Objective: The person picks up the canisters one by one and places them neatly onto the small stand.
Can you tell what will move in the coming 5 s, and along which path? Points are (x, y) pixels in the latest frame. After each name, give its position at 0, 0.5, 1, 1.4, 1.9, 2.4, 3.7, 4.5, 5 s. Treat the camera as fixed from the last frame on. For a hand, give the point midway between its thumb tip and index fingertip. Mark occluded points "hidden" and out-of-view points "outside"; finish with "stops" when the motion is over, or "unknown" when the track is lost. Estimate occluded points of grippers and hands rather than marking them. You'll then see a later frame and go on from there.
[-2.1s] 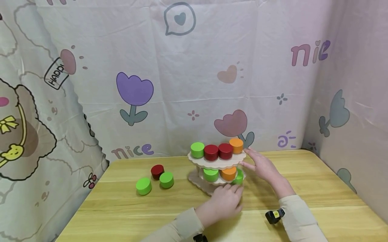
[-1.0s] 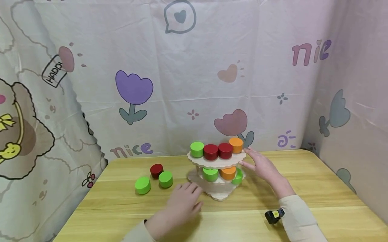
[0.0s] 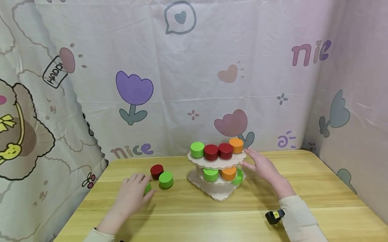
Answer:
green round canister: (147, 188) (143, 185) (143, 185) (144, 185) (148, 186) (157, 185) (197, 192) (218, 197) (222, 196)
left hand: (148, 187) (139, 186) (137, 187) (137, 188) (142, 188) (152, 188) (193, 195) (214, 199) (216, 200)

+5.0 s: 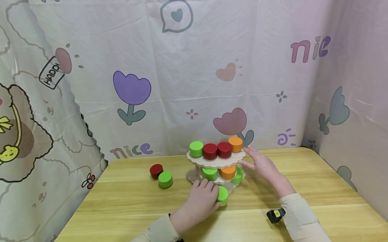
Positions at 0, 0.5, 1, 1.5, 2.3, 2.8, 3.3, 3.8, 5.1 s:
green round canister: (221, 196) (224, 192) (224, 192) (227, 188) stops
left hand: (215, 200) (218, 196) (217, 202) (219, 202) (213, 201) (192, 194) (172, 184) (163, 181) (162, 180)

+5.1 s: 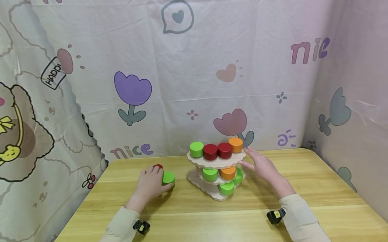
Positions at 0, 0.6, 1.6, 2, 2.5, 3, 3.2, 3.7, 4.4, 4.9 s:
green round canister: (168, 179) (180, 180) (202, 190) (205, 191) (207, 190) (207, 190) (207, 190) (209, 190) stops
left hand: (163, 180) (174, 183) (197, 192) (200, 193) (202, 191) (201, 191) (199, 194) (199, 201) (199, 197) (189, 193)

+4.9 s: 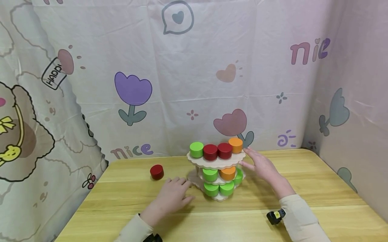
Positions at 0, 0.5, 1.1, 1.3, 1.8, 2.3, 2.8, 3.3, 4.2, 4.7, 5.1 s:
dark red round canister: (157, 172) (157, 172) (157, 172) (157, 172) (157, 172) (157, 171) (157, 173) (163, 171) (182, 175) (192, 182) (195, 183)
left hand: (188, 193) (175, 183) (159, 173) (154, 171) (150, 171) (151, 173) (152, 175) (157, 174) (177, 177) (187, 183) (191, 183)

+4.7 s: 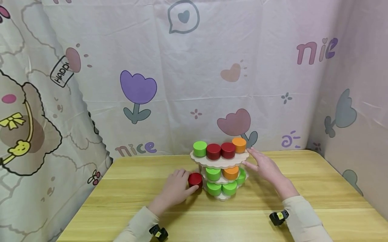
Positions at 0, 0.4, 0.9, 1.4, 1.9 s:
left hand: (190, 182) (193, 182) (195, 181) (189, 191) (192, 190)

